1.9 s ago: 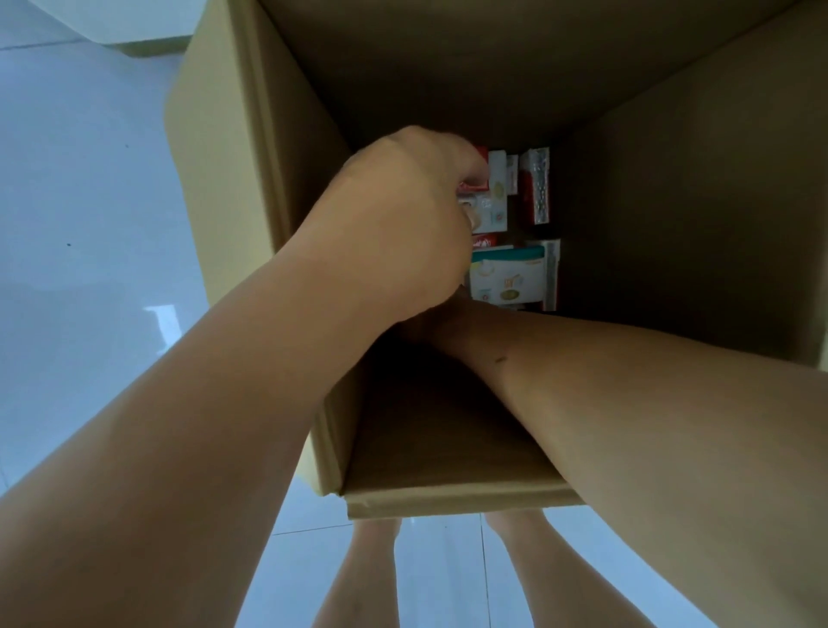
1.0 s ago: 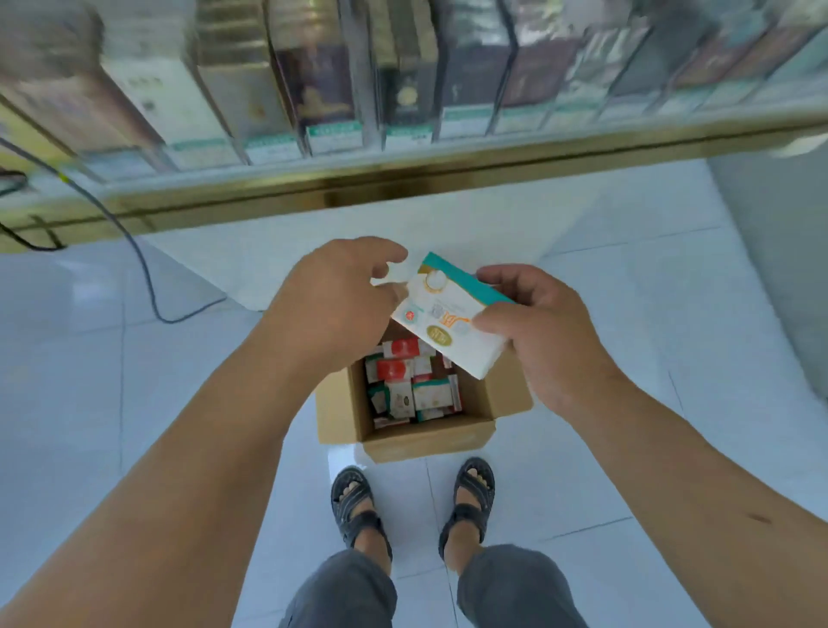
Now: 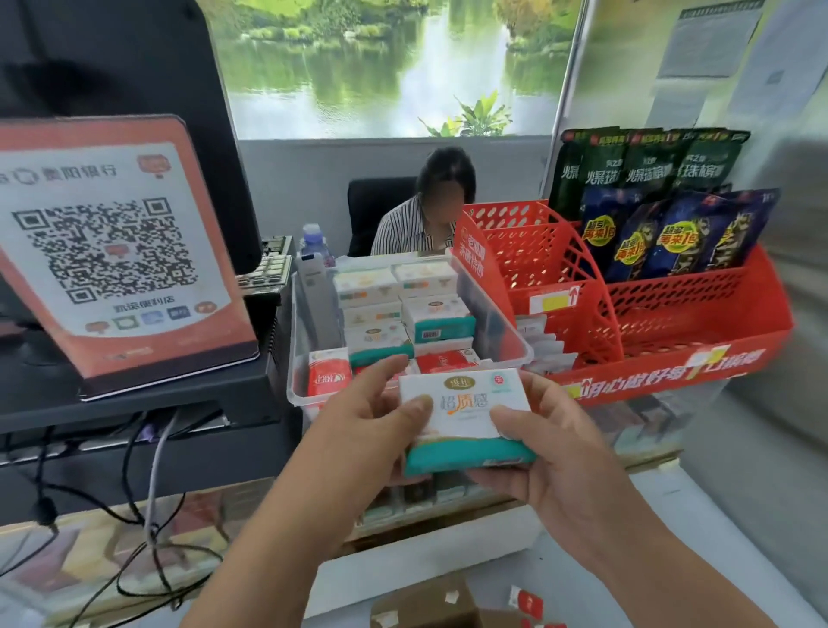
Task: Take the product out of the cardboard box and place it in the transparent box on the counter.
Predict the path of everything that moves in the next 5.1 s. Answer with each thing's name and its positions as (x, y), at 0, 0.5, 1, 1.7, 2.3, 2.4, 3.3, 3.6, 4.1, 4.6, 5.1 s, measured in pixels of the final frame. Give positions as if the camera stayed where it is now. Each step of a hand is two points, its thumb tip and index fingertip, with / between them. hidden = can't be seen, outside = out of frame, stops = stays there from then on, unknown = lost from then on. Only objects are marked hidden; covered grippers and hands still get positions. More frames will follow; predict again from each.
white and teal tissue pack: (463, 418) (392, 344) (370, 335) (375, 327) stops
left hand: (427, 401)/(419, 358) (390, 312)/(381, 292) (361, 300)/(358, 284) (375, 309)/(377, 293) (441, 475)/(437, 451) (452, 521)/(445, 495) outside outside outside outside outside/(424, 603)
right hand: (493, 414)/(494, 377) (416, 355)/(393, 296) (381, 335)/(361, 303) (383, 336)/(375, 312) (461, 511)/(445, 483) (474, 547)/(457, 518) outside outside outside outside outside/(435, 597)

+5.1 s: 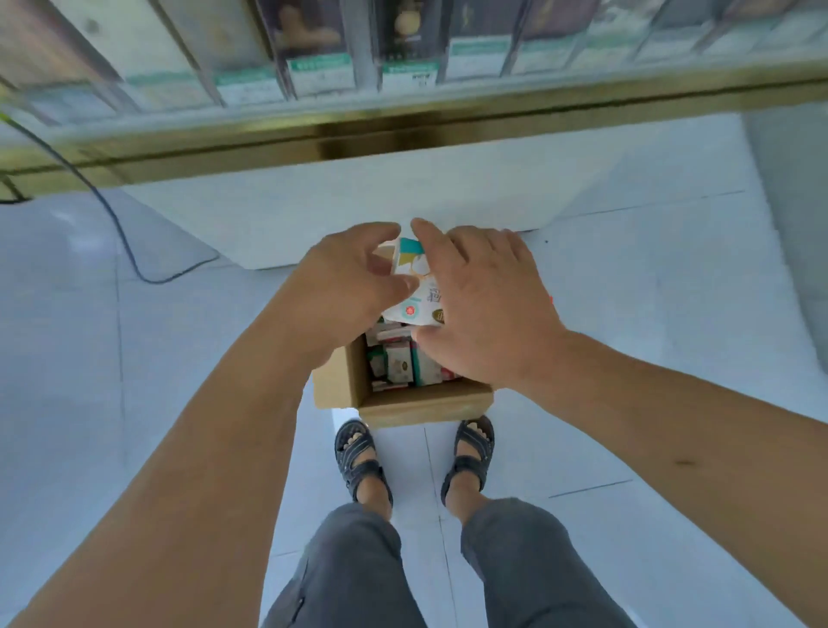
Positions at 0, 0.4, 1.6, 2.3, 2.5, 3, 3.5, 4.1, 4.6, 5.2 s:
white and teal tissue pack: (418, 285) outside hidden hidden hidden hidden hidden hidden hidden hidden
left hand: (416, 281)/(407, 228) outside unknown
right hand: (422, 326)/(427, 223) (471, 222)/outside unknown

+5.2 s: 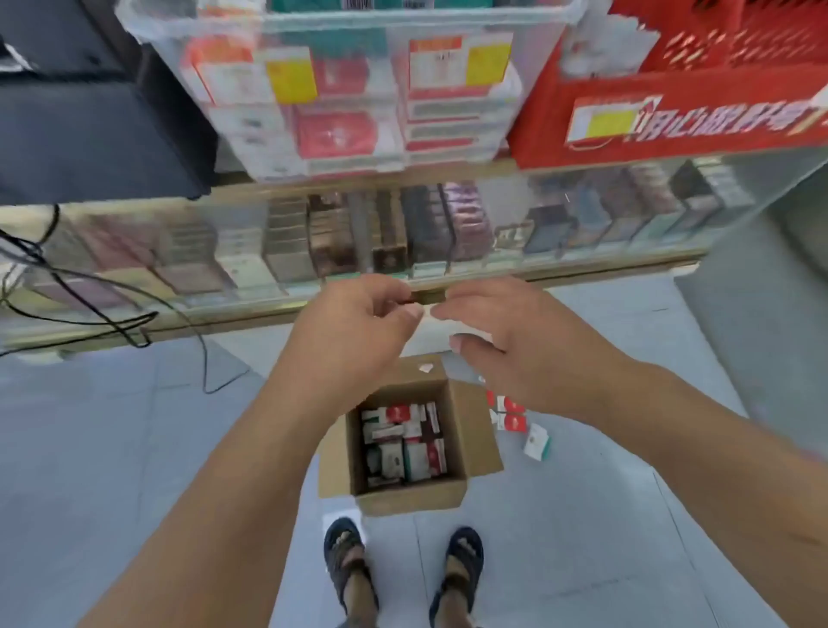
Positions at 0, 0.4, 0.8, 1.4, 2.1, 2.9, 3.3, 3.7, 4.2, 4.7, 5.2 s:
red and white tissue pack: (389, 431) (389, 431) (389, 431) (383, 429) (385, 417) (230, 182) outside outside outside outside (310, 22)
left hand: (421, 299)/(424, 289) (379, 380)/(384, 371) (373, 423)/(382, 412) (383, 429)/(392, 419) (381, 393)/(391, 375) (319, 213)/(343, 146) (272, 33)/outside outside outside outside outside
right hand: (454, 331)/(429, 304) (422, 398)/(414, 389) (410, 446)/(401, 440) (390, 450)/(385, 436) (408, 424)/(409, 415) (360, 147)/(398, 125) (332, 3)/outside outside outside outside (348, 73)/(326, 53)

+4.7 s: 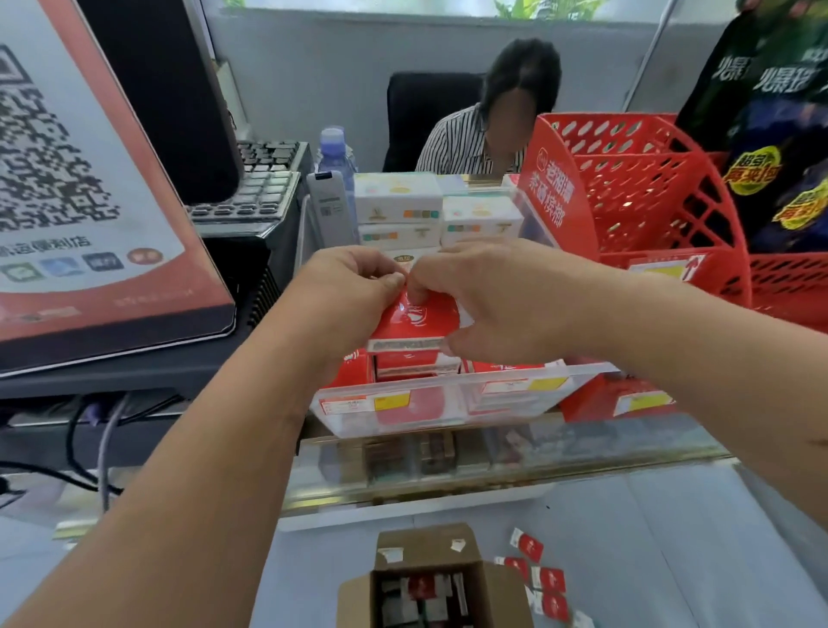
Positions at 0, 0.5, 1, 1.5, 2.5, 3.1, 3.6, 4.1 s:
red and white tissue pack: (417, 321) (409, 357) (401, 361) (434, 360) stops
left hand: (406, 275)/(417, 287) (402, 259)/(412, 271) (417, 279)/(427, 286) (429, 319)/(444, 330) outside/(427, 627) unknown
right hand: (437, 340)/(412, 303) (432, 382)/(412, 359) (426, 389)/(421, 386) (451, 362)/(434, 360) outside outside/(408, 620) outside/(413, 623) outside/(466, 599)

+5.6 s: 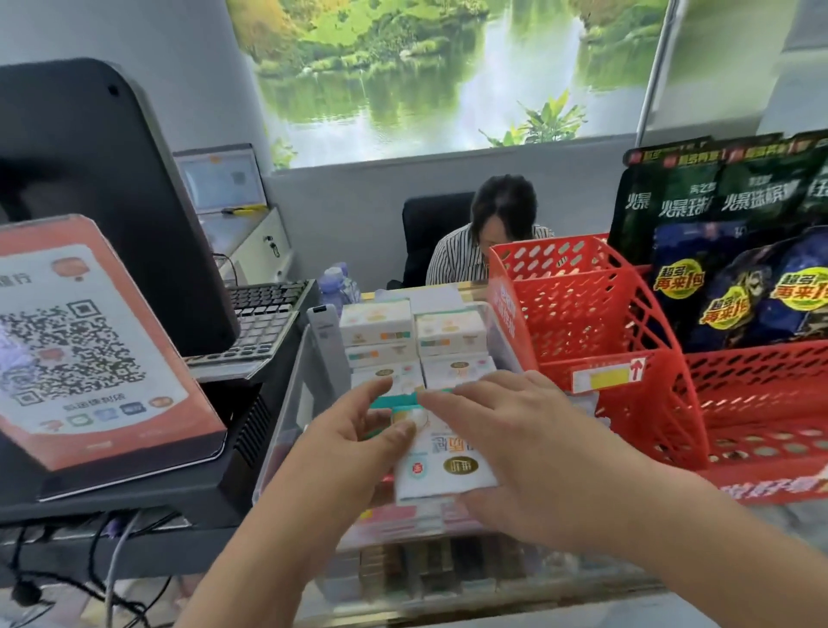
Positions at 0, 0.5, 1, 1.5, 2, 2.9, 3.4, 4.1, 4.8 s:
white and teal tissue pack: (440, 447) (433, 313) (439, 317) stops
left hand: (412, 425)/(402, 377) (374, 387)/(376, 353) (404, 394)/(407, 366) (427, 407)/(426, 375) (452, 536)/(462, 496) outside outside outside outside
right hand: (450, 492)/(411, 382) (451, 339)/(419, 279) (452, 322)/(419, 299) (457, 357)/(429, 317) (468, 528)/(428, 475) outside outside outside outside

